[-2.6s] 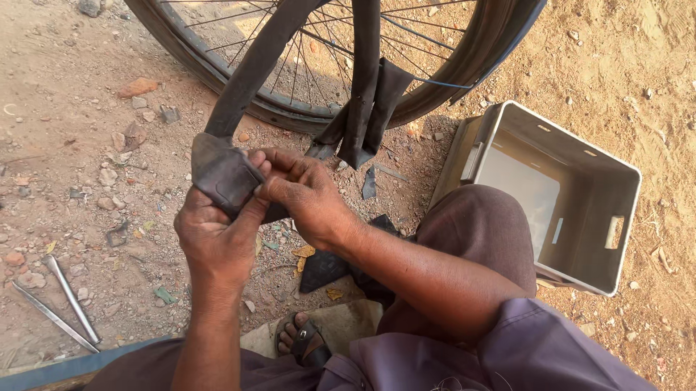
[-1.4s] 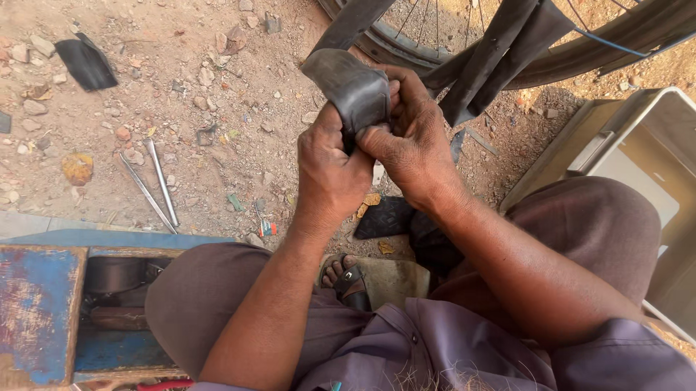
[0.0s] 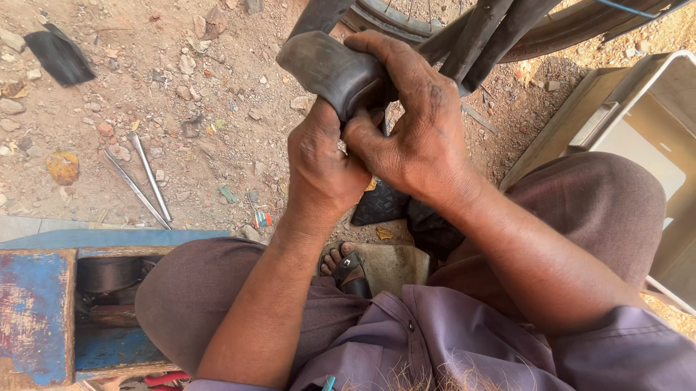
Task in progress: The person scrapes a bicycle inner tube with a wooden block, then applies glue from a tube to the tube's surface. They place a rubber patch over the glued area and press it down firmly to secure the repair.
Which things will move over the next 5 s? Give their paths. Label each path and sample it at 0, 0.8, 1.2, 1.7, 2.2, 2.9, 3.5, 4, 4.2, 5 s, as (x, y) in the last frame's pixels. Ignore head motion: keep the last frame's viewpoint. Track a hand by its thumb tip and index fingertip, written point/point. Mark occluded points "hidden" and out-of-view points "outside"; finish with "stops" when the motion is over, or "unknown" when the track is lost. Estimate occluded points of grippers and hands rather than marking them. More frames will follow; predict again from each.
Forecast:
left hand: (368, 110)/(350, 77) (362, 113)/(348, 79) (363, 115)/(350, 83) (368, 119)/(338, 55) (366, 115)/(348, 76) (365, 110)/(350, 83) (358, 107)/(350, 101) (367, 111)/(362, 94) (367, 117)/(364, 100) (348, 106)/(353, 110)
right hand: (367, 107)/(358, 28) (370, 109)/(361, 23) (371, 103)/(357, 35) (407, 59)/(366, 24) (372, 112)/(369, 21) (370, 107)/(362, 42) (366, 105)/(359, 38) (363, 106)/(351, 46) (369, 92)/(359, 46) (363, 105)/(360, 46)

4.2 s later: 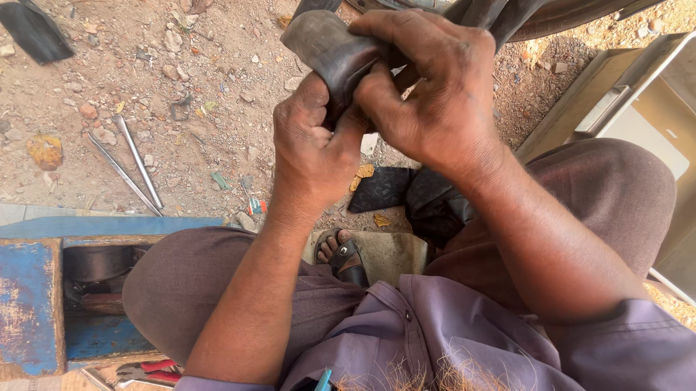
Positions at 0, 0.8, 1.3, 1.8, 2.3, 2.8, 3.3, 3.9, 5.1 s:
black bicycle inner tube with patch: (332, 52) (325, 47) (321, 44) (325, 50) (322, 50) (331, 40) (326, 46) (325, 49) (206, 40)
left hand: (368, 101)/(365, 81) (348, 88)/(353, 92) (349, 85)/(350, 85) (354, 87)/(343, 88) (357, 86)/(348, 81) (349, 91)/(346, 69) (353, 84)/(353, 77) (349, 94)/(353, 84) (120, 98)/(191, 24)
right hand: (371, 72)/(361, 19) (365, 86)/(362, 19) (376, 79)/(358, 18) (371, 52)/(355, 50) (347, 83)/(360, 49) (359, 82)/(352, 10) (375, 80)/(368, 16) (373, 59)/(342, 18) (300, 223)/(298, 161)

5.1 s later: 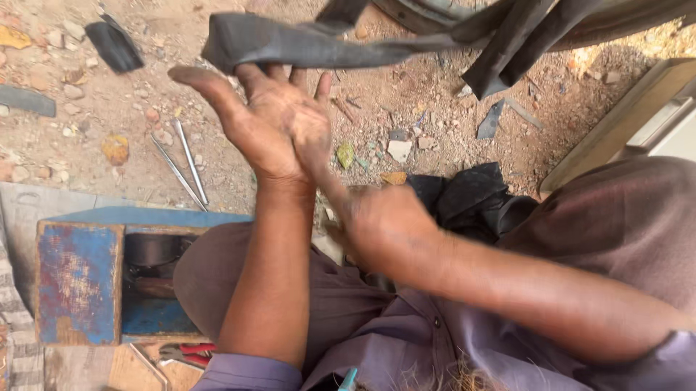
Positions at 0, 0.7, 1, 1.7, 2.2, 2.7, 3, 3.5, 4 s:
black bicycle inner tube with patch: (261, 41) (289, 28) (291, 26) (270, 32) (308, 32) (254, 33) (242, 34) (280, 29) (311, 34)
left hand: (188, 91)/(248, 27) (194, 103)/(258, 30) (186, 98)/(253, 30) (174, 96)/(259, 21) (178, 99)/(268, 31) (174, 89)/(249, 11) (174, 83)/(250, 34) (182, 92)/(248, 13) (179, 83)/(255, 15)
right hand: (333, 216)/(336, 157) (339, 186)/(341, 144) (339, 184)/(347, 161) (330, 217)/(331, 152) (342, 179)/(348, 101) (318, 209)/(326, 123) (324, 207)/(336, 110) (333, 174)/(344, 139) (330, 197)/(322, 139)

